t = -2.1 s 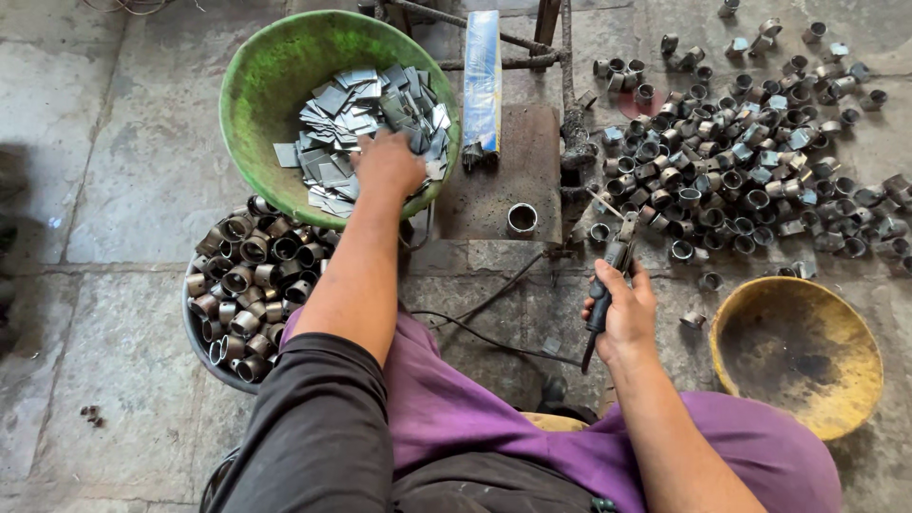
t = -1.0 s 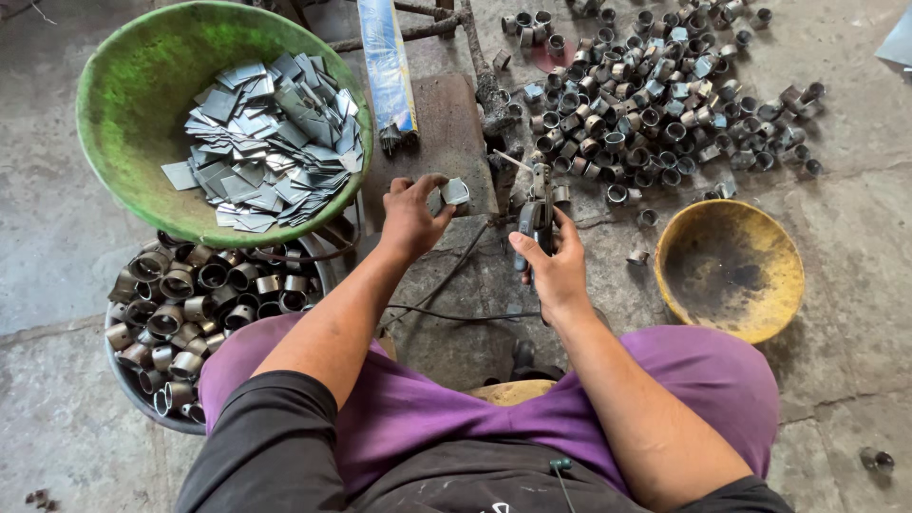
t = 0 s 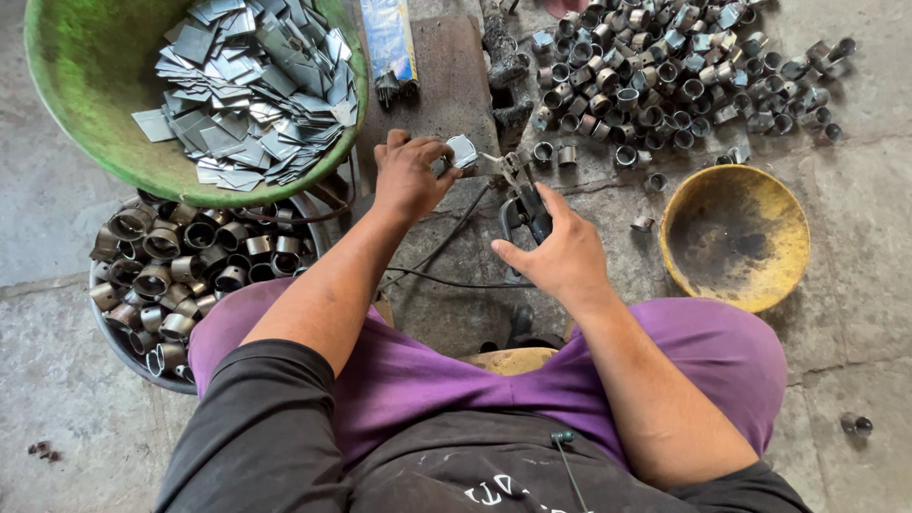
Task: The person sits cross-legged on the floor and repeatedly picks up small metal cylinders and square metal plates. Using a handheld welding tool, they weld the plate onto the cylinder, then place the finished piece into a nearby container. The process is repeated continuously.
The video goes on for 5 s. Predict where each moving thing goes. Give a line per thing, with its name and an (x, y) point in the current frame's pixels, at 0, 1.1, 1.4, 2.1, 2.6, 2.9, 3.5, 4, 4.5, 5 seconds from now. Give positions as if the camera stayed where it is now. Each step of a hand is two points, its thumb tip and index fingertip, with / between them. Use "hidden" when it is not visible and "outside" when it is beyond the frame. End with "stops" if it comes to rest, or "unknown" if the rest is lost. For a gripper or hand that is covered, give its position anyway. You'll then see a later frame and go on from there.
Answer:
black welding electrode holder: (527, 202) (534, 194) (525, 184) (477, 226) (478, 228) (477, 228) (605, 177) (604, 181) (636, 172) (599, 184)
short metal cylinder: (460, 157) (460, 157) (460, 157) (460, 157) (460, 157) (460, 157) (460, 157) (481, 200) hidden hidden
small square metal plate: (460, 150) (465, 151) (466, 151) (466, 151) (466, 151) (466, 151) (466, 151) (483, 198) hidden hidden
left hand: (458, 175)/(449, 156) (464, 178)/(450, 162) (444, 154)/(440, 130) (401, 102)/(397, 80) (401, 100)/(393, 77) (398, 101)/(393, 78) (463, 181)/(479, 111) (466, 226)/(497, 178) (352, 141)/(342, 99) (226, 269)/(217, 268)
right hand: (497, 245)/(540, 186) (497, 230)/(537, 181) (520, 217)/(541, 170) (475, 251)/(482, 208) (475, 249)/(483, 209) (473, 247)/(482, 207) (628, 173)/(604, 178) (628, 181)/(606, 184) (660, 164)/(632, 156) (608, 169)/(604, 170)

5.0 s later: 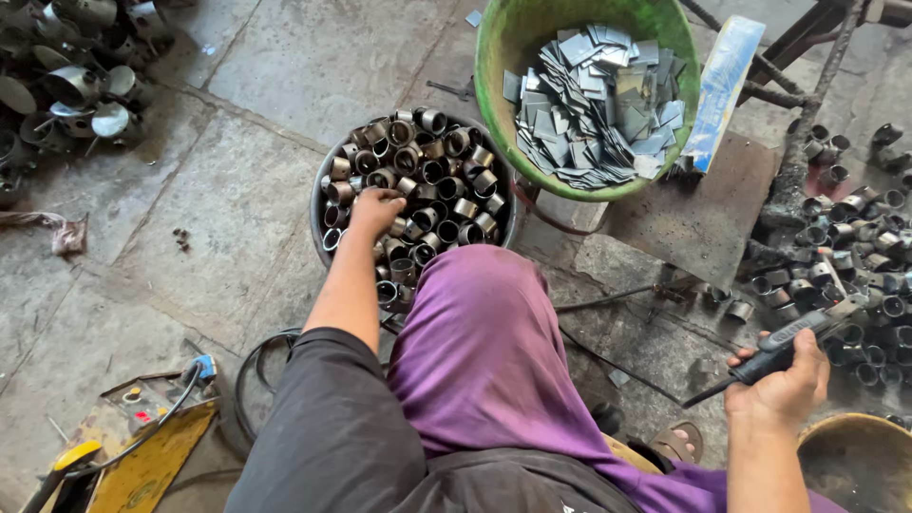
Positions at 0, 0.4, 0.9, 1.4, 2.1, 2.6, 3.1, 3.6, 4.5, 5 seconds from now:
black welding electrode holder: (791, 343) (789, 343) (769, 327) (770, 324) (767, 319) (767, 312) (772, 311) (756, 304) (740, 308) (738, 308)
short metal cylinder: hidden (368, 168) (637, 222) (664, 241) (678, 240) stops
small square metal plate: hidden hidden hidden hidden hidden (716, 237) (697, 239) stops
left hand: (405, 200)/(396, 194) (391, 166)/(374, 165) (615, 242)/(635, 213) (650, 260)/(667, 241) (584, 146)/(580, 129) (690, 247)/(691, 228) (670, 253)/(679, 218) (672, 251)/(671, 236) (672, 252)/(669, 238) (674, 260)/(668, 243)
right hand: (813, 337)/(802, 335) (804, 338)/(799, 338) (780, 317)/(781, 313) (779, 316)/(776, 311) (764, 318)/(764, 311) (767, 313)/(766, 306) (767, 316)/(769, 307) (736, 312)/(764, 304) (704, 323)/(749, 307) (704, 323)/(742, 307)

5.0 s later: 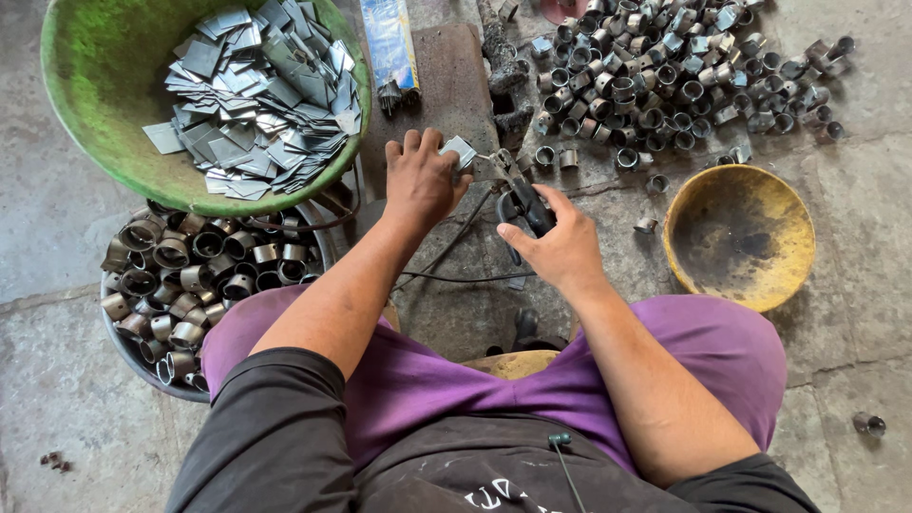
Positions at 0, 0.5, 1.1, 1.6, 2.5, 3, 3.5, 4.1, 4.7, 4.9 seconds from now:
black welding electrode holder: (523, 197) (523, 197) (548, 175) (534, 175) (482, 222) (485, 221) (488, 221) (581, 181) (601, 176) (607, 178)
short metal cylinder: (457, 160) (457, 160) (457, 160) (457, 160) (457, 160) hidden hidden (464, 156) (487, 239) hidden
small square metal plate: (457, 152) (457, 148) (455, 149) (458, 153) (458, 153) hidden hidden (465, 152) (489, 239) hidden
left hand: (466, 182)/(452, 170) (461, 183)/(453, 165) (462, 180)/(452, 166) (454, 184)/(442, 159) (369, 96)/(362, 80) (372, 94)/(362, 80) (371, 95)/(357, 71) (468, 178)/(465, 110) (489, 246)/(510, 216) (478, 155)/(479, 105)
right hand: (502, 231)/(530, 191) (500, 228)/(529, 189) (527, 200)/(556, 171) (532, 205)/(556, 165) (493, 242)/(495, 211) (491, 239)/(495, 208) (494, 240)/(498, 205) (591, 180)/(587, 171) (617, 179)/(609, 173) (631, 175)/(605, 174)

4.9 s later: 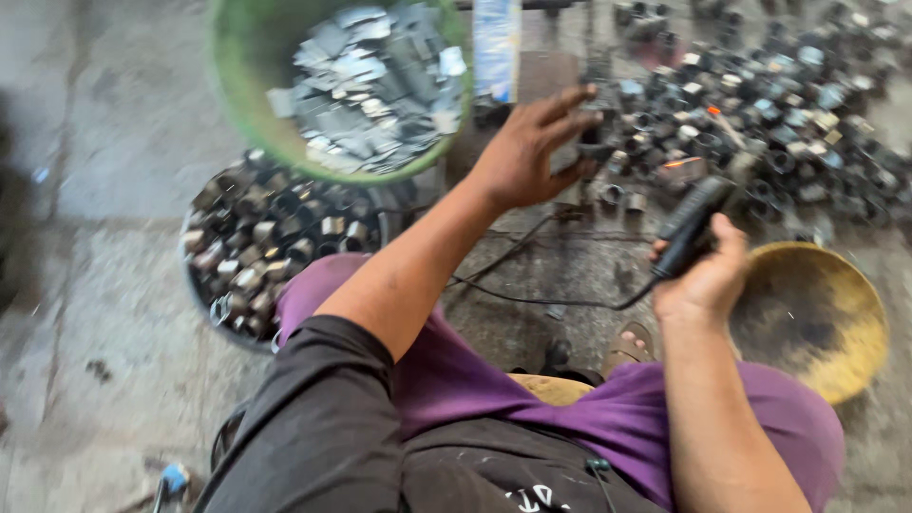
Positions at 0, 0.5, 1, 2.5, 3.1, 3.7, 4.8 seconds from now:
black welding electrode holder: (698, 217) (664, 231) (658, 228) (651, 225) (641, 223) (637, 212) (621, 213)
short metal cylinder: hidden hidden hidden (274, 227) (447, 145) (543, 168) (546, 167)
left hand: (579, 167)/(595, 120) (275, 190)/(270, 187) (327, 207)/(313, 205) (286, 221)/(283, 217) (429, 132)/(442, 125) (527, 179)/(538, 184) (503, 119)/(492, 115)
right hand: (726, 218)/(696, 213) (686, 221)/(671, 223) (669, 227)/(670, 215) (655, 225)/(661, 213) (645, 219)/(652, 207) (641, 214)/(649, 202) (627, 212)/(633, 201)

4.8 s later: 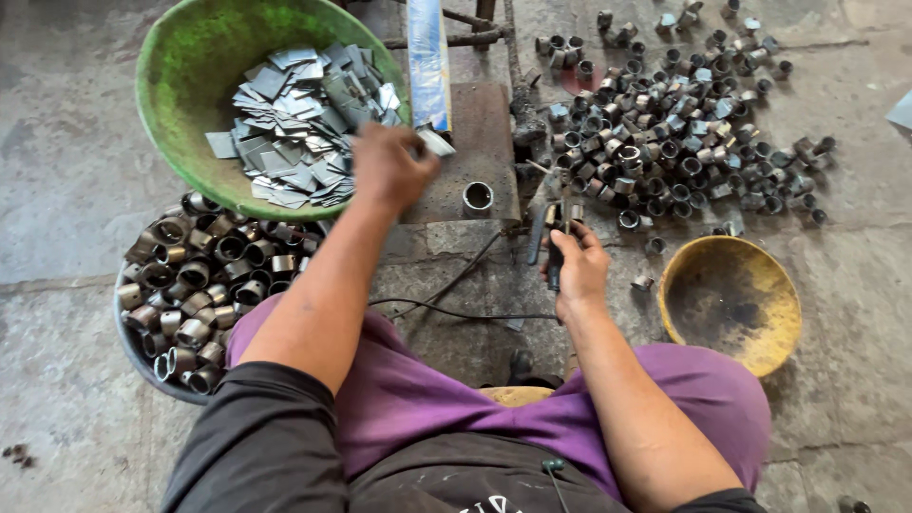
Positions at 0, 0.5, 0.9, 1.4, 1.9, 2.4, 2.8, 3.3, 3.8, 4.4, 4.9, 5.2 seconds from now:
black welding electrode holder: (551, 235) (554, 226) (549, 227) (538, 226) (533, 234) (537, 240) (550, 225) (490, 254) (492, 247) (512, 230) (586, 227) (591, 223)
small square metal plate: (435, 141) (481, 192) (481, 191) (480, 190) (479, 190) (478, 189) (477, 188) (476, 194) stops
left hand: (432, 159)/(421, 155) (473, 208)/(468, 179) (474, 208)/(470, 173) (472, 212)/(469, 199) (471, 209)/(469, 201) (465, 216)/(465, 191) (472, 214)/(462, 203) (422, 151)/(419, 130) (422, 148)/(417, 130) (419, 149)/(417, 122) (468, 221)/(477, 160) (468, 216)/(489, 165)
right hand: (556, 233)/(560, 223) (555, 235)/(559, 223) (548, 238)/(555, 223) (538, 250)/(555, 221) (534, 256)/(546, 227) (536, 258)/(545, 237) (545, 246)/(564, 221) (503, 276)/(508, 244) (502, 272)/(506, 245) (514, 256)/(526, 228) (590, 230)/(601, 213) (597, 230)/(608, 212)

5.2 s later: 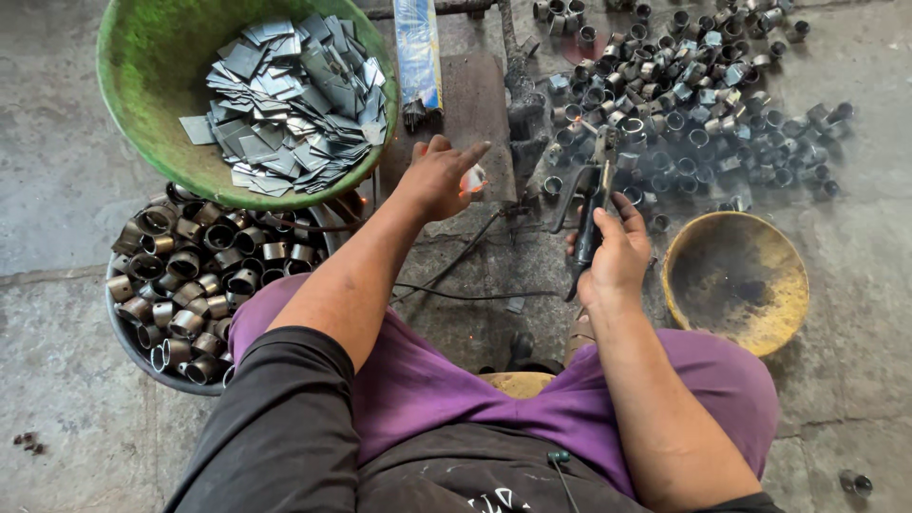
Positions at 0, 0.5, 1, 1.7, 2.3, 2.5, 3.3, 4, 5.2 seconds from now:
black welding electrode holder: (594, 204) (611, 200) (520, 206) (252, 280) (271, 264) (273, 258) (493, 181) (573, 172) (568, 183)
short metal cylinder: (472, 181) (516, 246) hidden hidden hidden hidden hidden hidden hidden
small square metal plate: (473, 177) (517, 246) hidden hidden hidden hidden hidden hidden hidden
short metal cylinder: hidden hidden hidden hidden hidden hidden (274, 197) (481, 178) (485, 187)
left hand: (466, 197)/(487, 143) (513, 264)/(535, 228) (325, 164)/(309, 137) (227, 305)/(218, 306) (238, 308)/(226, 306) (259, 318)/(231, 301) (282, 213)/(275, 162) (475, 203)/(472, 170) (347, 139)/(341, 117)
right hand: (600, 211)/(612, 193) (636, 198)/(617, 201) (498, 253)/(534, 180) (288, 334)/(249, 264) (289, 319)/(272, 245) (289, 315)/(277, 236) (465, 231)/(507, 153) (545, 199)/(586, 157) (543, 220)/(578, 176)

